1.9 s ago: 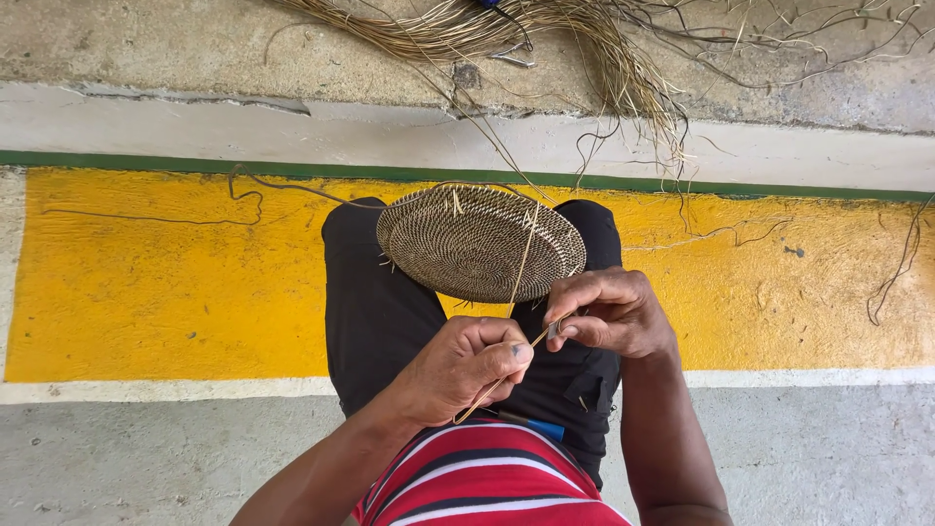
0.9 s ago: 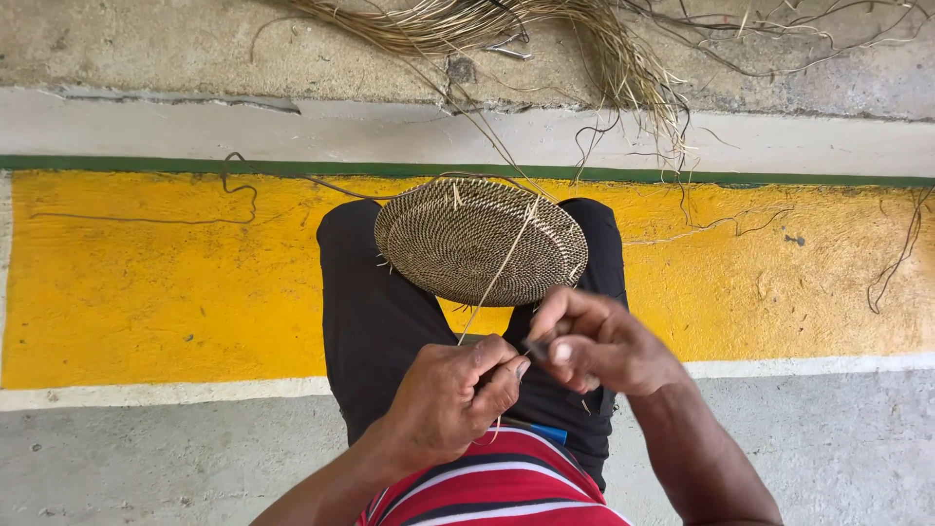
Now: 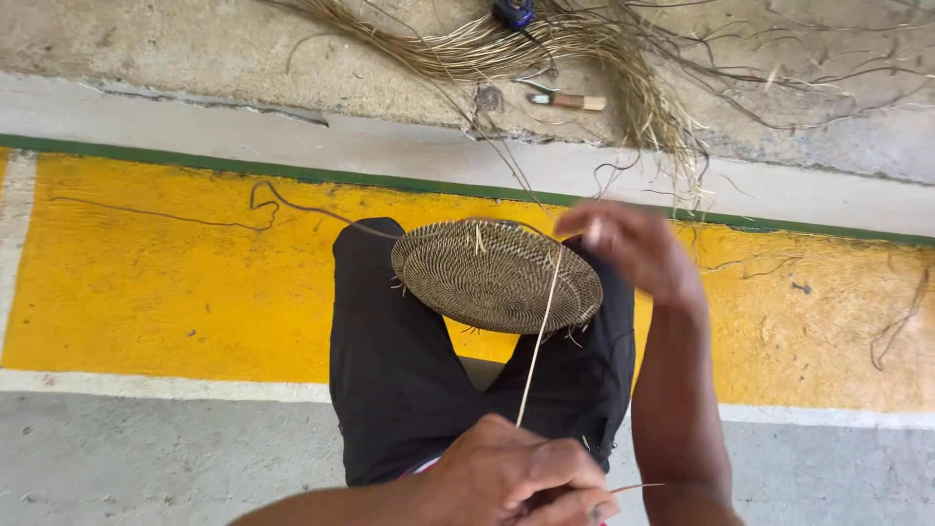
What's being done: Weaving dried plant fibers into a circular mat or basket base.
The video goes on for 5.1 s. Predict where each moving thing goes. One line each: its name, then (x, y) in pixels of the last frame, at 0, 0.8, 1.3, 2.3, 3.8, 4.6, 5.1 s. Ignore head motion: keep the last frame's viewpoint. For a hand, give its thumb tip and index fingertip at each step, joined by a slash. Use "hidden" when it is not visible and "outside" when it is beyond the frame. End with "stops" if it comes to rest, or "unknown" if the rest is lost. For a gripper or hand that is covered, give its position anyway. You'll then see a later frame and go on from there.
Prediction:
round woven fiber mat: (495, 275) (493, 305) (491, 303) (505, 273) (498, 278) (531, 312) (534, 321)
small wooden-handled knife: (567, 101) (567, 101) (567, 101) (567, 101) (574, 98) (538, 341) (537, 358)
long dark vine strand: (260, 187) (257, 295) (257, 275) (251, 231) (422, 148) (486, 159) (495, 178)
pale weaving fiber strand: (533, 362) (637, 458) (638, 426) (650, 386) (411, 348) (480, 426) (489, 438)
left hand: (604, 508)/(583, 494) (538, 328)/(544, 300) (437, 312)/(433, 288) (490, 279)/(468, 242) (473, 288)/(461, 262) (524, 363)/(521, 336) (520, 373)/(519, 350)
right hand: (581, 224)/(566, 211) (565, 328)/(559, 309) (570, 324)/(563, 305) (575, 278)/(572, 261) (578, 127)/(577, 118) (548, 349)/(553, 318) (546, 361)/(556, 327)

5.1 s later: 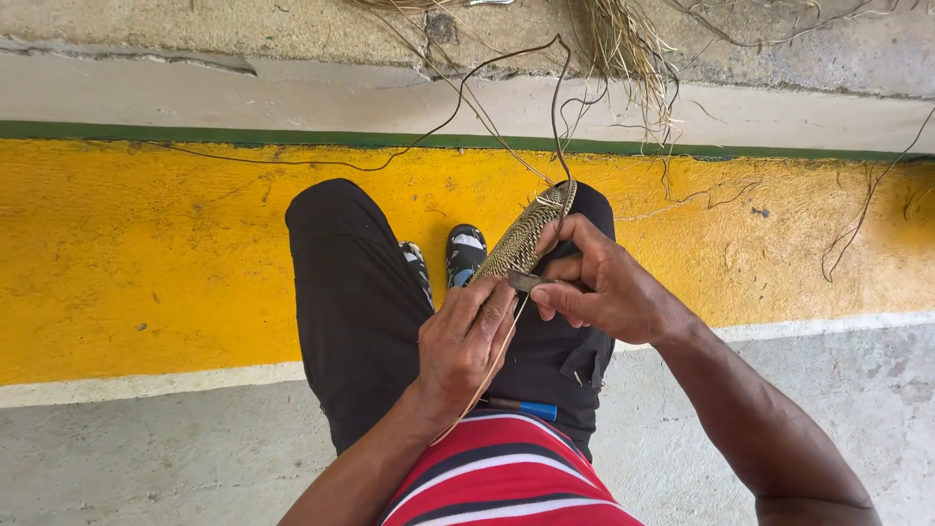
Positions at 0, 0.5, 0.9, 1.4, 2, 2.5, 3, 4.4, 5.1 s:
round woven fiber mat: (514, 251) (516, 257) (513, 262) (514, 264) (518, 266) (523, 280) (519, 283) (596, 132) outside
small wooden-handled knife: (535, 283) (541, 281) (556, 283) (582, 283) (584, 304) (577, 301) (572, 296) (700, 186) (601, 129)
long dark vine strand: (462, 88) (457, 80) (449, 77) (445, 90) (385, 179) (416, 174) (403, 144) (356, 191) (334, 200)
pale weaving fiber strand: (489, 374) (524, 367) (536, 367) (553, 376) (538, 376) (559, 396) (558, 402) (513, 307) hidden
left hand: (512, 304)/(511, 279) (517, 312)/(516, 279) (522, 317)/(522, 281) (530, 325)/(537, 288) (516, 316)/(522, 286) (534, 328)/(546, 298) (529, 330)/(543, 299) (403, 165)/(403, 164) (418, 182)/(414, 189)
right hand: (538, 288)/(543, 252) (551, 286)/(554, 248) (574, 284)/(569, 248) (596, 288)/(583, 251) (592, 311)/(573, 273) (581, 303)/(591, 280) (581, 299)/(585, 274) (699, 172)/(691, 175) (594, 80)/(590, 93)

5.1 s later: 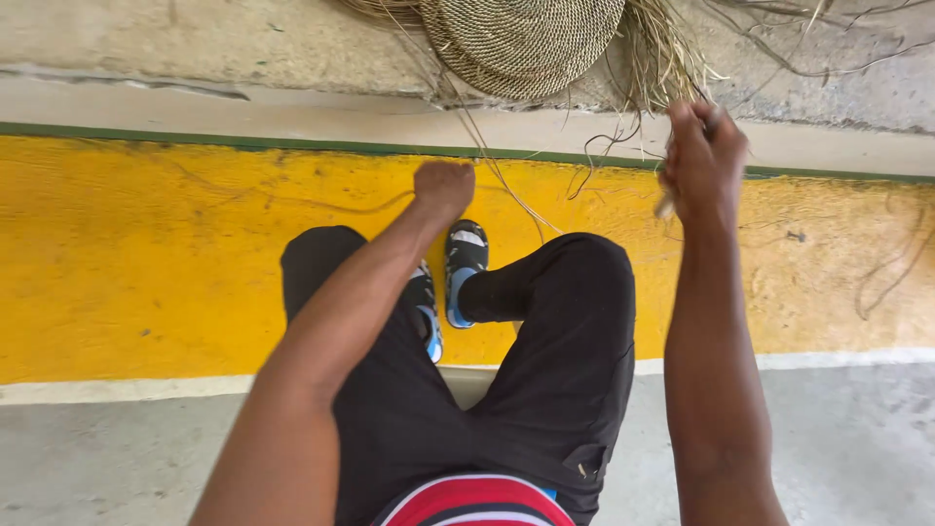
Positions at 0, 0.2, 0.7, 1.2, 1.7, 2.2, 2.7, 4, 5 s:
small wooden-handled knife: (678, 178) (653, 328) (569, 324) (561, 370) (579, 372) (576, 360) (589, 346) (599, 312) (568, 304)
long dark vine strand: (373, 207) (436, 151) (462, 364) (406, 420) (372, 473) (335, 481) (407, 459) (524, 314) outside
left hand: (461, 191)/(457, 196) (409, 162)/(405, 165) (440, 386)/(445, 370) (526, 387)/(521, 362) (517, 388)/(512, 375) (494, 369)/(490, 367) (467, 345)/(469, 360) (514, 333)/(525, 337) (519, 361)/(525, 375)
right hand: (676, 109)/(669, 120) (642, 262)/(620, 270) (582, 257)/(555, 247) (526, 332)/(516, 309) (542, 325)/(523, 296) (552, 306)/(542, 278) (583, 288)/(574, 267) (571, 312)/(565, 270) (573, 306)/(581, 277)

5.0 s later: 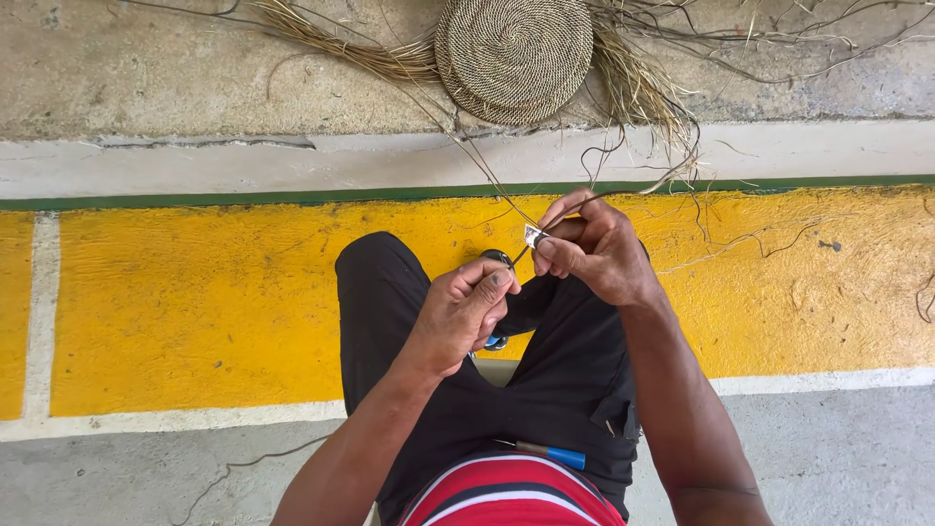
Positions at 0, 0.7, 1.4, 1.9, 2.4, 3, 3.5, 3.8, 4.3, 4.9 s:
round woven fiber mat: (513, 53) (513, 53) (513, 53) (513, 53) (513, 53) (512, 49) (515, 9) (538, 104) (509, 269) (509, 272)
small wooden-handled knife: (542, 241) (651, 211) (540, 262) (531, 266) (649, 183) (600, 95) (612, 68) (704, 157) (622, 232) (607, 247)
long dark vine strand: (314, 443) (301, 442) (301, 455) (292, 455) (291, 442) (327, 392) (304, 439) (265, 471) (307, 420) (276, 403)
left hand: (502, 275)/(512, 295) (486, 277)/(494, 294) (505, 289)/(513, 308) (499, 291)/(508, 307) (473, 290)/(481, 307) (453, 265)/(468, 274) (431, 262)/(449, 255) (385, 256)/(403, 251) (414, 237)/(425, 226) (421, 236)/(434, 227)
right hand: (544, 239)/(549, 220) (647, 193)/(646, 161) (557, 255)/(552, 241) (536, 270)/(535, 250) (650, 134)/(648, 119) (579, 49)/(587, 65) outside (660, 105)/(658, 85) (588, 248)/(579, 227) (571, 268)/(570, 230)

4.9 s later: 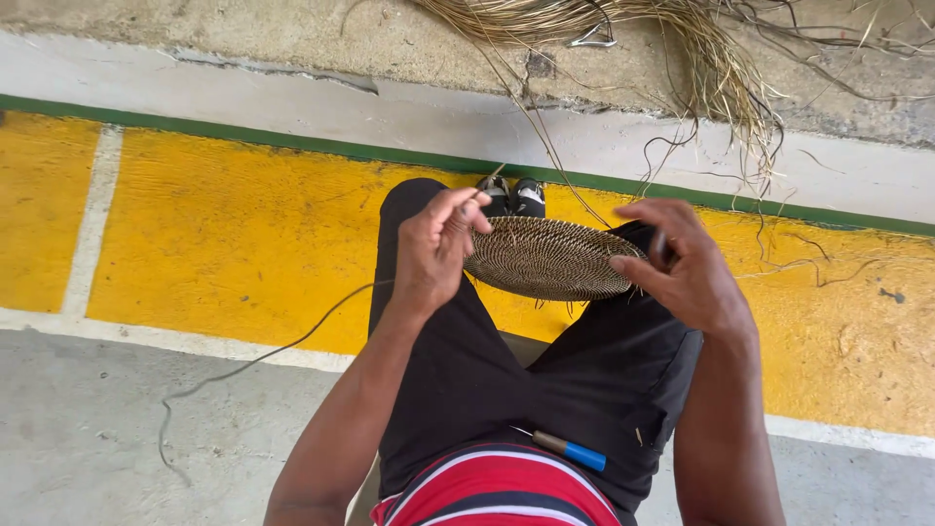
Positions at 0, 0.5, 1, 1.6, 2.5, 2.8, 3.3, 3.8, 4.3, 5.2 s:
small wooden-handled knife: (660, 248) (565, 384) (610, 310) (600, 312) (779, 271) (614, 304) (663, 299) (637, 86) (642, 81) (642, 81)
long dark vine strand: (299, 340) (333, 348) (362, 325) (357, 326) (332, 337) (354, 325) (339, 324) (333, 285) (301, 239) (372, 314)
left hand: (470, 202)/(483, 195) (531, 280)/(542, 284) (585, 312)/(589, 315) (584, 321)/(586, 323) (560, 323)/(560, 328) (575, 321)/(575, 324) (553, 317)/(555, 320) (549, 345)/(569, 330) (554, 315)/(571, 286) (565, 249)/(594, 225)
right hand: (616, 263)/(624, 223) (576, 390)/(558, 379) (618, 321)/(617, 287) (610, 320)/(615, 299) (752, 278)/(762, 270) (626, 315)/(630, 292) (676, 304)/(677, 288) (613, 76)/(607, 85) (756, 249)/(746, 250) (614, 275)/(615, 253)

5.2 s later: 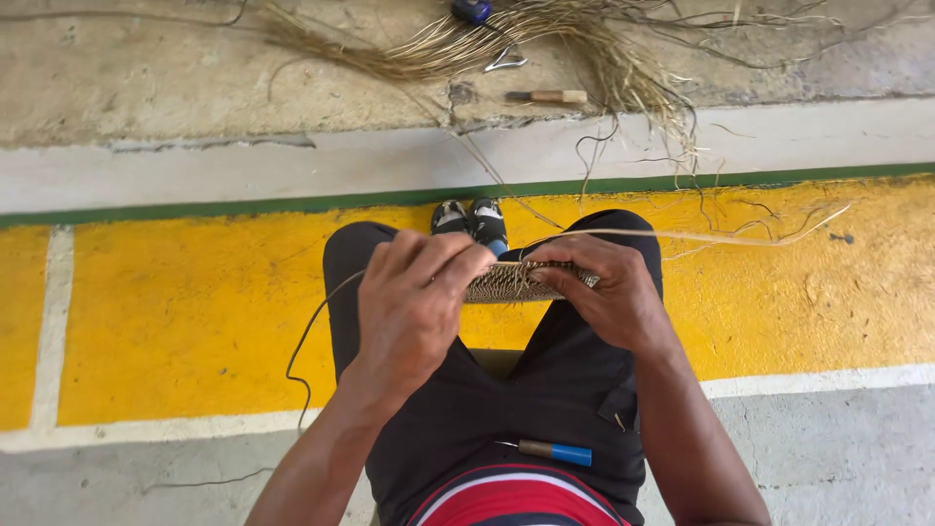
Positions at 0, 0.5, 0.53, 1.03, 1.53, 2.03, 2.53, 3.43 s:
long dark vine strand: (292, 376) (330, 378) (328, 389) (313, 391) (318, 401) (317, 397) (320, 399) (330, 393)
pale weaving fiber strand: (694, 237) (694, 237) (694, 237) (648, 233) (671, 258) (634, 242) (632, 229) (583, 359)
left hand: (472, 272)/(487, 246) (480, 275)/(489, 260) (480, 275)/(489, 259) (489, 266)/(485, 253) (488, 265)/(482, 251) (487, 264)/(482, 250) (488, 268)/(484, 252) (493, 287)/(489, 275)
right hand: (535, 284)/(531, 264) (525, 285)/(522, 268) (525, 284)/(522, 267) (523, 252)/(513, 237) (817, 248)/(832, 233) (531, 281)/(534, 275) (520, 284)/(518, 273) (509, 273)/(506, 274)

